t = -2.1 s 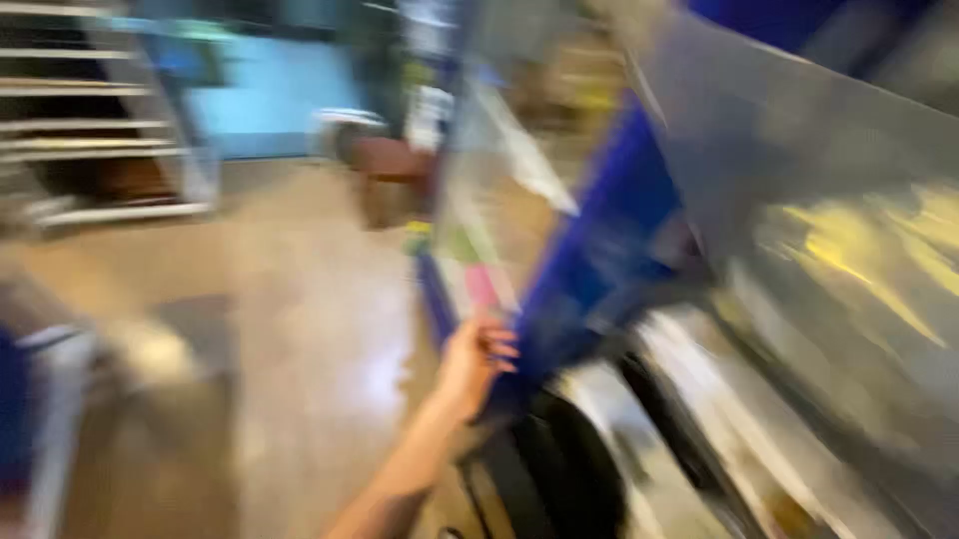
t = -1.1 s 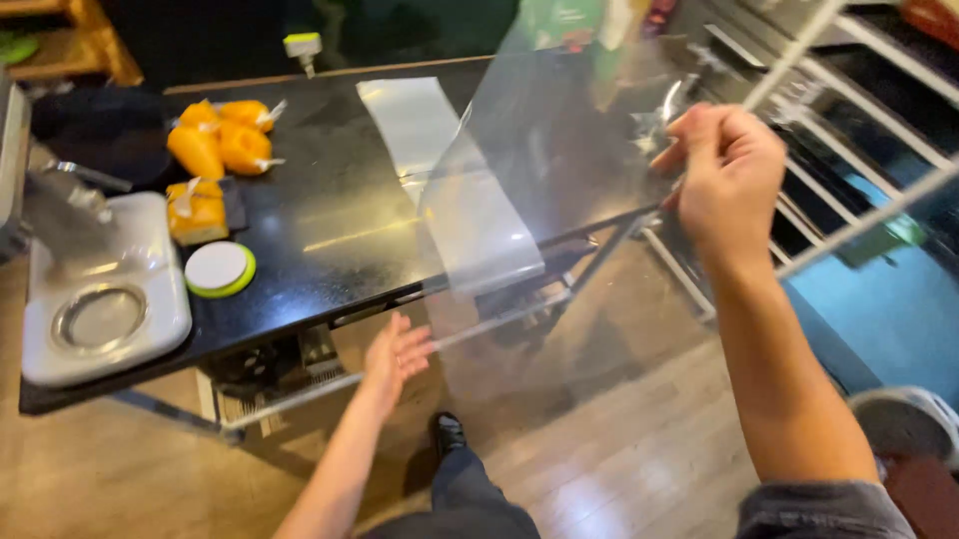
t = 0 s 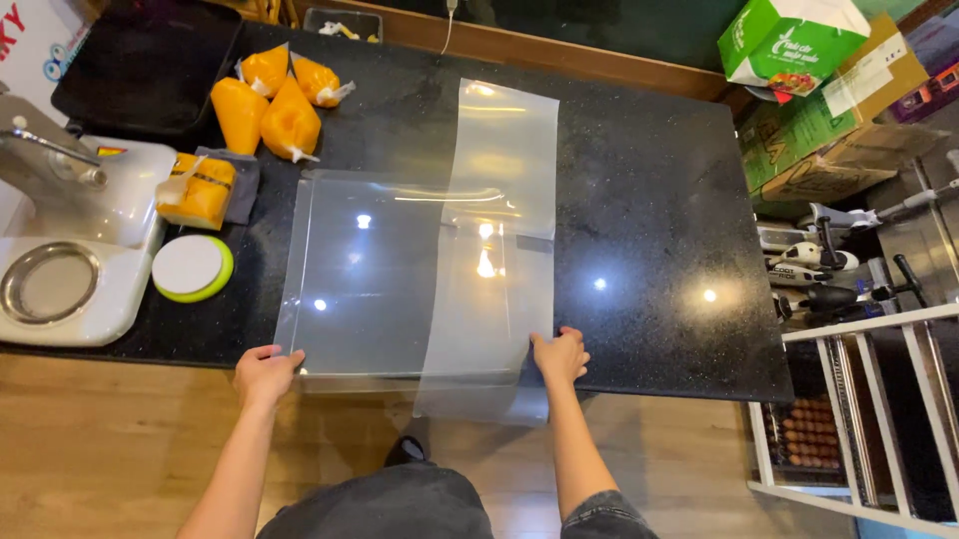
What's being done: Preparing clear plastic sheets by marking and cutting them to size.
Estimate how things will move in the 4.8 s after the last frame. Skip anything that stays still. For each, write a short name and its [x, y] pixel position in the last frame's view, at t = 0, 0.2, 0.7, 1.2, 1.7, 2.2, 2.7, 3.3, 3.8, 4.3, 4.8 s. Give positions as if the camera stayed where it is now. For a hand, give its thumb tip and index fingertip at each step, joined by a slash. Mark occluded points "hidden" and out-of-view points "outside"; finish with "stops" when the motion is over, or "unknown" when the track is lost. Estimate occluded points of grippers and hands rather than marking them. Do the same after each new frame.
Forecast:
wide clear plastic sheet: [412, 281] [418, 274] [472, 265] [448, 234] stops
long frosted plastic strip: [494, 247] [500, 242] [559, 245] [159, 200] stops
left hand: [301, 354]/[273, 355] [312, 341]/[287, 332] [372, 304]/[363, 298] [305, 310]/[285, 297] outside outside outside outside outside outside outside
right hand: [534, 336]/[568, 330] [544, 332]/[558, 328] [620, 332]/[626, 332] [370, 316]/[378, 307] outside outside outside outside outside outside outside

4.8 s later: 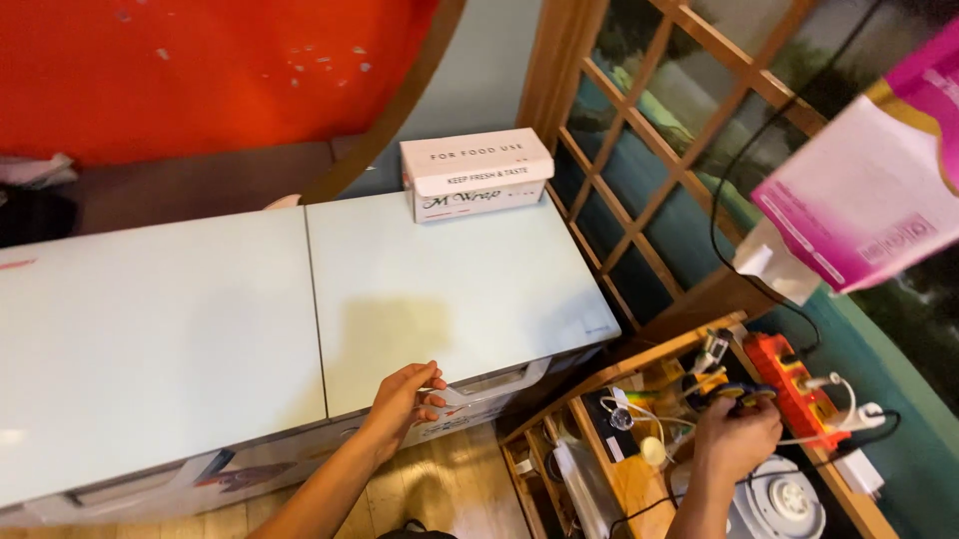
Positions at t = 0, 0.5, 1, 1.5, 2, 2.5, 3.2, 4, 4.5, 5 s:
scissors with yellow and dark handles: [727, 395] [762, 397] [607, 289] outside outside hidden hidden hidden hidden hidden
black and white marker: hidden hidden [543, 312] outside outside hidden hidden hidden hidden hidden
left hand: [431, 365]/[438, 375] [412, 364]/[421, 377] [344, 361]/[362, 366] outside outside unknown
right hand: [729, 400]/[753, 403] [770, 415]/[804, 398] [600, 305]/[642, 283] outside outside unknown

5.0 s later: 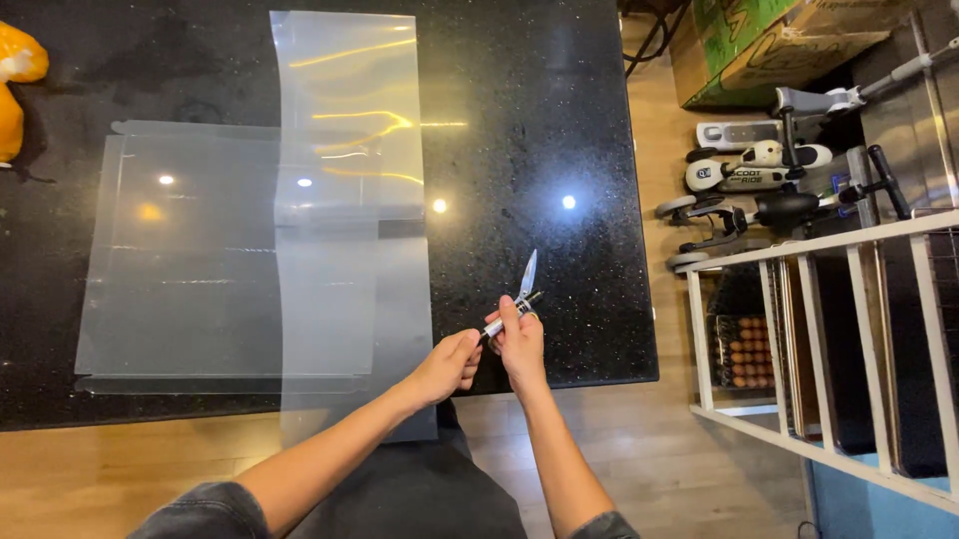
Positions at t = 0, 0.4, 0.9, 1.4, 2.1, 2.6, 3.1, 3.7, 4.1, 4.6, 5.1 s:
long frosted plastic strip: [352, 228] [352, 228] [352, 228] [352, 228] [349, 230] [351, 215] [343, 230] [349, 197] [345, 187] [337, 179] [336, 172]
black and white marker: [509, 316] [530, 300] [634, 303] [576, 325] [361, 184] [367, 182] [353, 209] [352, 103] stops
left hand: [475, 335]/[472, 358] [497, 318]/[501, 342] [510, 331]/[490, 329] [424, 309]/[403, 287] [315, 292]/[271, 251] [317, 205]/[274, 168] [315, 205]/[275, 166] [337, 121]/[309, 68] [339, 109]/[314, 52] stops
right hand: [508, 300]/[492, 322] [532, 283]/[515, 306] [634, 286]/[611, 292] [561, 314]/[561, 302] [338, 204]/[350, 175] [345, 195]/[356, 171] [333, 228]/[342, 202] [341, 118]/[343, 94] [340, 117]/[346, 92] [334, 118]/[344, 97] [331, 127]/[341, 101]

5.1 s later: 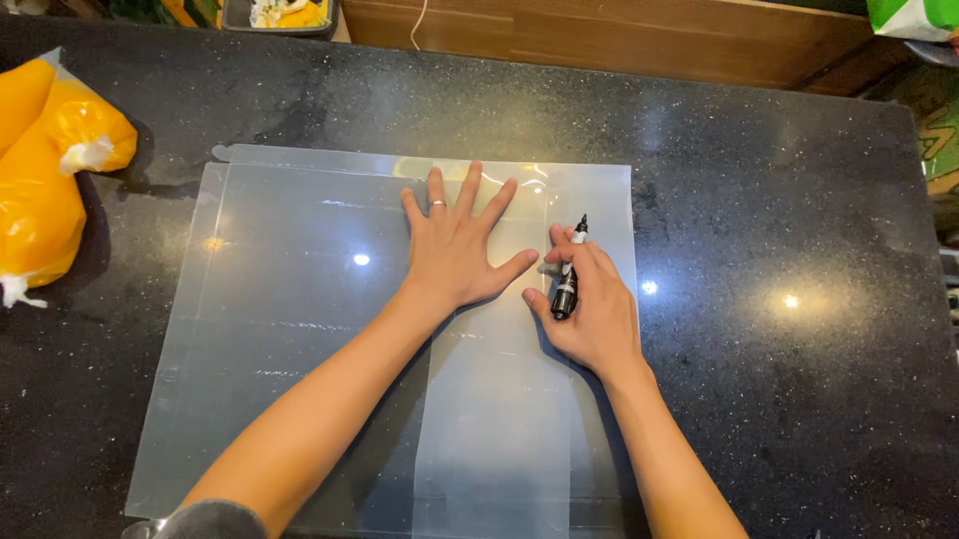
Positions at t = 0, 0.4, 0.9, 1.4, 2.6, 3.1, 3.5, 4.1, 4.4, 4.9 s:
black and white marker: [571, 269] [573, 266] [572, 265] [614, 263] [590, 259] [588, 259] stops
left hand: [533, 257]/[511, 180] [548, 248]/[513, 166] [546, 244]/[522, 162] [542, 225]/[525, 160] [549, 225]/[528, 161] [550, 226]/[529, 160] [552, 217]/[530, 153] [555, 226]/[531, 159] stops
right hand: [528, 292]/[555, 261] [532, 290]/[556, 256] [532, 289]/[554, 257] [578, 266]/[599, 243] [562, 275]/[575, 245] [562, 273]/[573, 246] [562, 273]/[573, 243] [556, 270]/[569, 245] stops

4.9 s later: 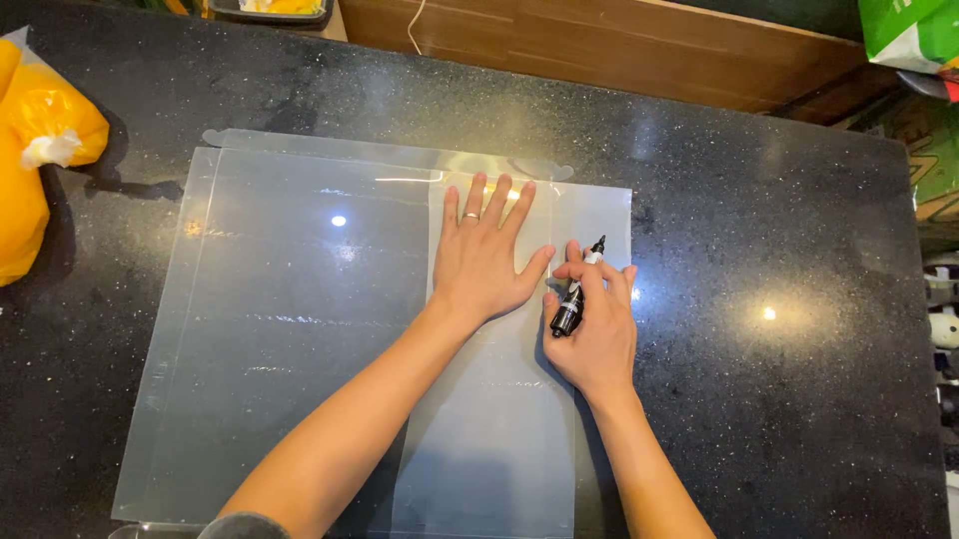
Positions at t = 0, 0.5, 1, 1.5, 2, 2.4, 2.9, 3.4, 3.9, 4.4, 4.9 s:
long frosted plastic strip: [517, 374] [517, 380] [519, 380] [517, 377] [524, 383] [520, 387] [522, 422] stops
left hand: [548, 251]/[528, 180] [549, 250]/[529, 179] [553, 245]/[559, 184] [554, 247]/[556, 186] [560, 246]/[559, 186] stops

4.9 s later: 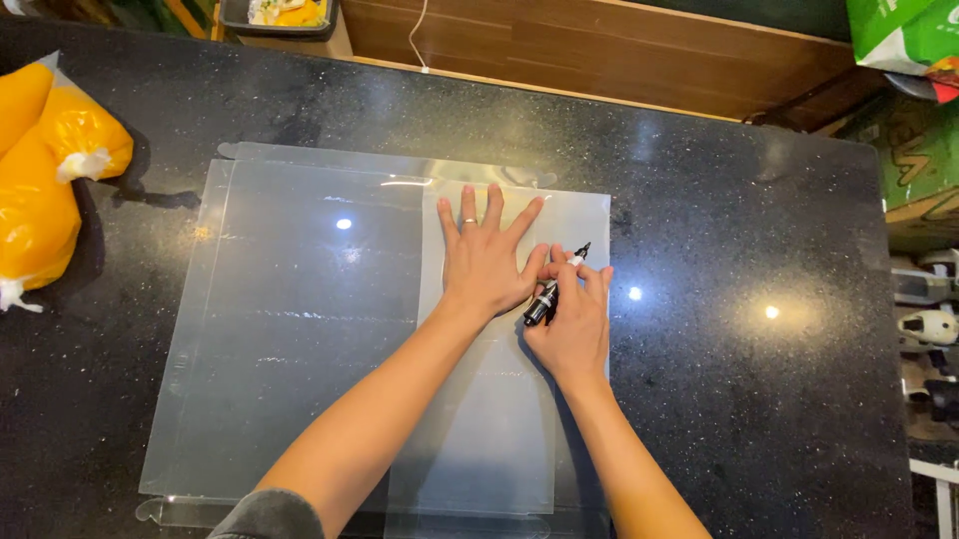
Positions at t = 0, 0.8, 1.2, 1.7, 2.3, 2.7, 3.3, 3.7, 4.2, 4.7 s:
black and white marker: [556, 286] [622, 302] [641, 290] [645, 284] [643, 290] [642, 290] [639, 290] [624, 295] [622, 275] [604, 215]
left hand: [544, 248]/[539, 195] [527, 335]/[546, 206] [520, 337]/[547, 205] [520, 341]/[551, 206] [516, 344]/[544, 211] [515, 341]/[545, 208] stops
right hand: [541, 293]/[546, 275] [602, 279]/[598, 273] [652, 279]/[622, 272] [663, 269]/[630, 266] [654, 282]/[635, 269] [649, 281]/[632, 267] [636, 283]/[625, 264] [609, 283]/[606, 266] [624, 258]/[605, 245] [599, 203]/[592, 199]

